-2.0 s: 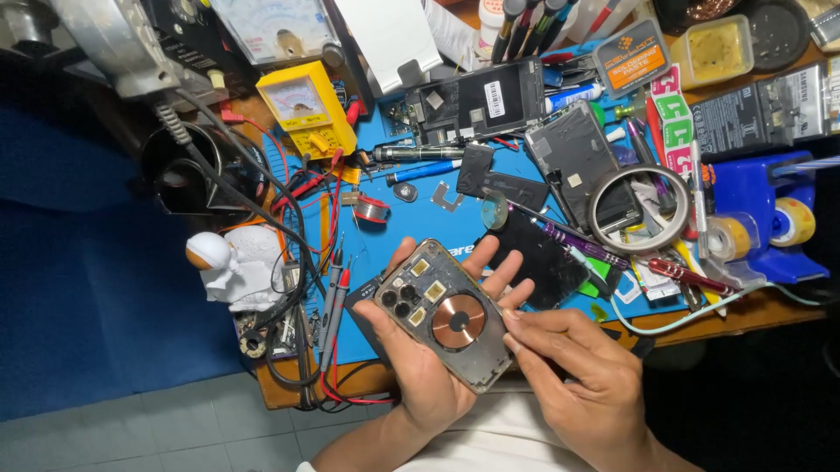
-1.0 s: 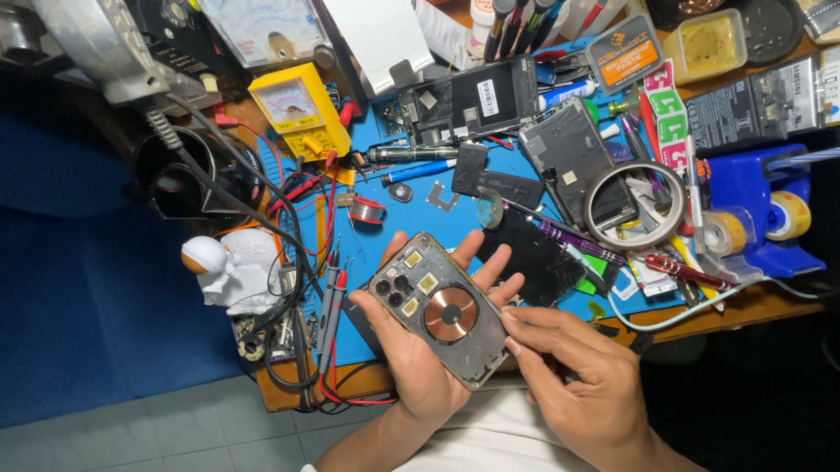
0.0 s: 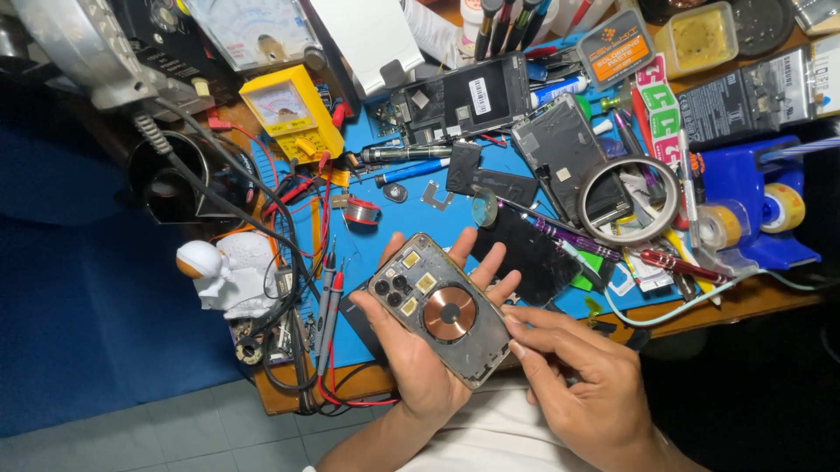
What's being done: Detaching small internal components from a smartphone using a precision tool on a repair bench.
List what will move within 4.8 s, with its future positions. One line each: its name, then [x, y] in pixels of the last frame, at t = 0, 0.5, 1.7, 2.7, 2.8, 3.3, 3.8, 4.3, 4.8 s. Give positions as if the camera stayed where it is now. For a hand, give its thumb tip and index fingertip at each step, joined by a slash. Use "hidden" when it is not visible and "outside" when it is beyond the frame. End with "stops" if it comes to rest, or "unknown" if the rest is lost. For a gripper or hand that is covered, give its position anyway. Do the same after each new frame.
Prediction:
smartphone with exposed copper coil: [441, 309] [449, 312] [468, 310] [476, 321] [476, 323] [484, 325] stops
red-handled precision blade tool: [525, 344] [525, 335] [524, 313] [530, 324] [529, 325] [540, 327] [543, 333] [543, 336] [547, 342]
left hand: [357, 299]/[404, 238] [362, 290]/[419, 230] [395, 256]/[464, 220] [413, 259]/[481, 234] [415, 260]/[485, 233] [424, 254]/[496, 235] [429, 258]/[500, 239] stops
right hand: [518, 349]/[506, 333] [520, 339]/[507, 313] [574, 335]/[534, 305] [578, 336]/[536, 310] [573, 343]/[543, 319] [587, 330]/[538, 307] [586, 336]/[543, 316] [582, 340]/[555, 329] [575, 340]/[563, 345]

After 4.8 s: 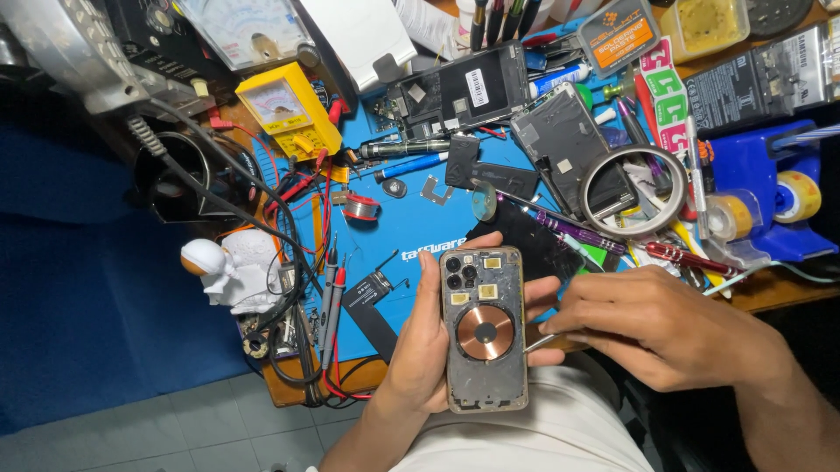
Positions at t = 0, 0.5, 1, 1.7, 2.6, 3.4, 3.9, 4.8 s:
smartphone with exposed copper coil: [483, 329] [448, 302] [435, 305] [436, 313] [431, 309] [434, 311] [448, 320] [453, 321]
red-handled precision blade tool: [543, 341] [568, 338] [526, 351] hidden hidden hidden hidden [513, 322]
left hand: [425, 257]/[499, 239] [365, 261]/[425, 209] [345, 283]/[406, 224] [351, 290]/[406, 235] [340, 293]/[396, 234] [342, 297]/[399, 234] [361, 310]/[419, 246] [375, 285]/[439, 235]
right hand: [572, 339]/[560, 343] [544, 333]/[529, 301] [510, 346]/[497, 315] [510, 351]/[502, 319] [509, 357]/[498, 327] [512, 351]/[502, 318] [506, 341]/[494, 312] [527, 341]/[499, 302]

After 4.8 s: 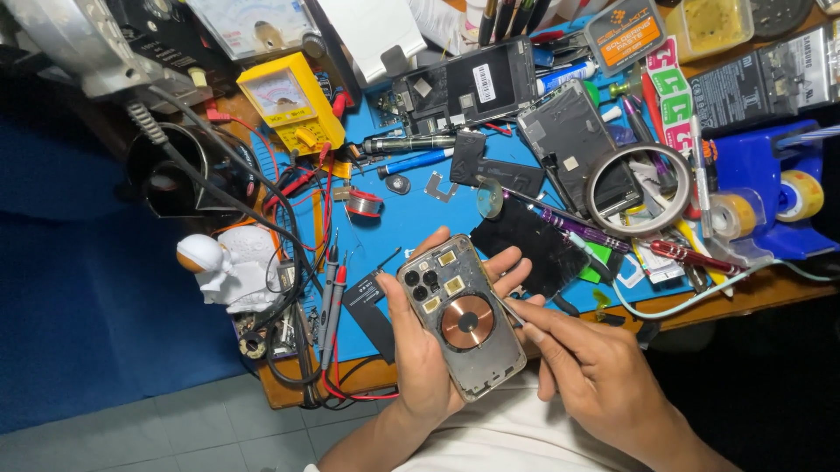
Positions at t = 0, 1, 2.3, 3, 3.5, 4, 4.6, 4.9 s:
smartphone with exposed copper coil: [462, 317] [468, 314] [468, 340] [442, 320] [454, 313] [462, 307] [464, 311] [466, 314]
red-handled precision blade tool: [521, 319] [572, 309] [540, 316] [545, 299] hidden hidden hidden hidden
left hand: [383, 281]/[447, 231] [393, 262]/[462, 223] [410, 312]/[462, 254] [346, 286]/[412, 228] [369, 289]/[429, 234] [376, 290]/[435, 230] [377, 295]/[439, 237] [381, 297]/[443, 239]
right hand: [535, 338]/[507, 299] [564, 320]/[549, 286] [503, 309]/[508, 312] [554, 315]/[545, 310] [512, 333]/[503, 306] [517, 327]/[510, 302] stops

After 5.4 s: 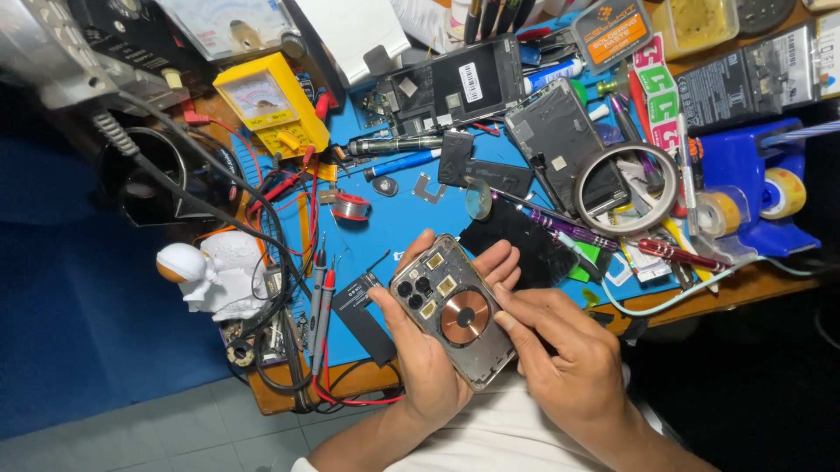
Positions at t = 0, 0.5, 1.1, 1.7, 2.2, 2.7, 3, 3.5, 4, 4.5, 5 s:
smartphone with exposed copper coil: [457, 312] [446, 293] [456, 290] [460, 293] [465, 296] [469, 299] [469, 300] [469, 299] [470, 297] [450, 288] [451, 289]
red-handled precision blade tool: hidden [520, 293] [543, 285] [552, 276] [558, 275] [565, 279] [545, 278] [542, 274] [552, 259] [527, 307] [532, 321]
left hand: [374, 295]/[434, 236] [365, 246]/[438, 202] [387, 228]/[459, 196] [397, 221]/[469, 198] [405, 222]/[476, 201] [410, 223]/[485, 202] [410, 224]/[484, 203] [411, 223]/[483, 203] [405, 228]/[479, 201] [360, 252]/[426, 196] [362, 259]/[431, 206]
right hand: [504, 317]/[497, 300] [532, 307]/[509, 273] [537, 302]/[521, 270] [546, 292]/[523, 263] [551, 289]/[527, 259] [550, 296]/[533, 265] [554, 282]/[535, 280] [552, 278]/[537, 277] [557, 273]/[532, 247] [506, 302]/[496, 262] [500, 299]/[491, 264]

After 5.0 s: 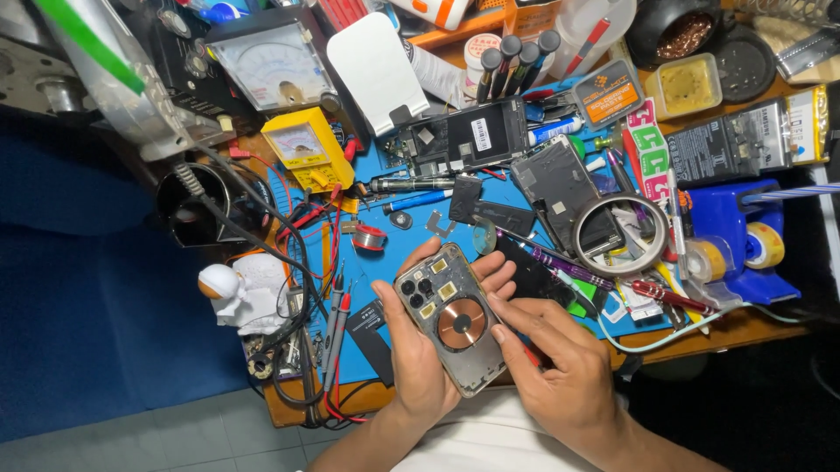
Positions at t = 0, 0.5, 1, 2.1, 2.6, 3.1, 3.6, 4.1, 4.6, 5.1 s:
smartphone with exposed copper coil: [455, 319] [458, 324] [460, 321] [461, 324] [460, 323] [462, 326] [470, 327] [467, 330] [469, 338] [474, 341]
red-handled precision blade tool: [528, 351] [527, 350] hidden hidden hidden hidden hidden [520, 307] [528, 312] [534, 318]
left hand: [379, 288]/[441, 243] [381, 301]/[441, 251] [380, 296]/[439, 247] [382, 314]/[440, 258] [383, 307]/[443, 256] [387, 306]/[450, 255] [398, 296]/[461, 253] [408, 270]/[480, 247] [422, 263]/[493, 252] [430, 266]/[501, 256]
right hand: [500, 330]/[493, 298] [497, 327]/[492, 297] [505, 334]/[498, 309] [498, 332]/[490, 313] [495, 327]/[491, 305] [494, 326]/[492, 308] [505, 328]/[506, 313] [537, 320]/[520, 300] [550, 321]/[536, 309] [550, 328]/[540, 316]

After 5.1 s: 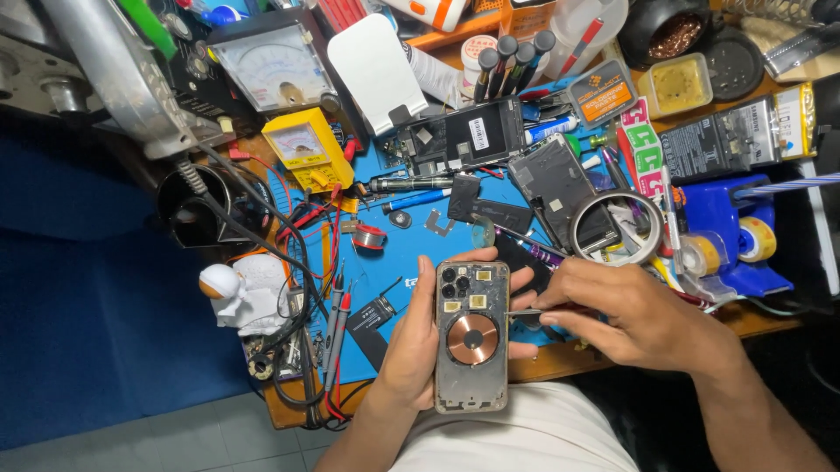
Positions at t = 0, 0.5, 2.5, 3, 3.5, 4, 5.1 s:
smartphone with exposed copper coil: [472, 337] [468, 332] hidden [419, 313] [434, 308] [438, 318] [444, 329]
red-handled precision blade tool: [532, 313] [552, 281] [551, 301] [534, 322] [511, 328] hidden hidden
left hand: [429, 264]/[498, 254] [412, 268]/[480, 248] outside/[92, 341] [298, 297]/[376, 222] [335, 298]/[395, 231] [343, 306]/[400, 246] [356, 319]/[415, 260]
right hand: [547, 323]/[537, 312] [556, 288]/[539, 278] [537, 310]/[527, 291] [537, 334]/[525, 305] [505, 334]/[498, 300] [501, 328]/[496, 293] [490, 329]/[487, 304]

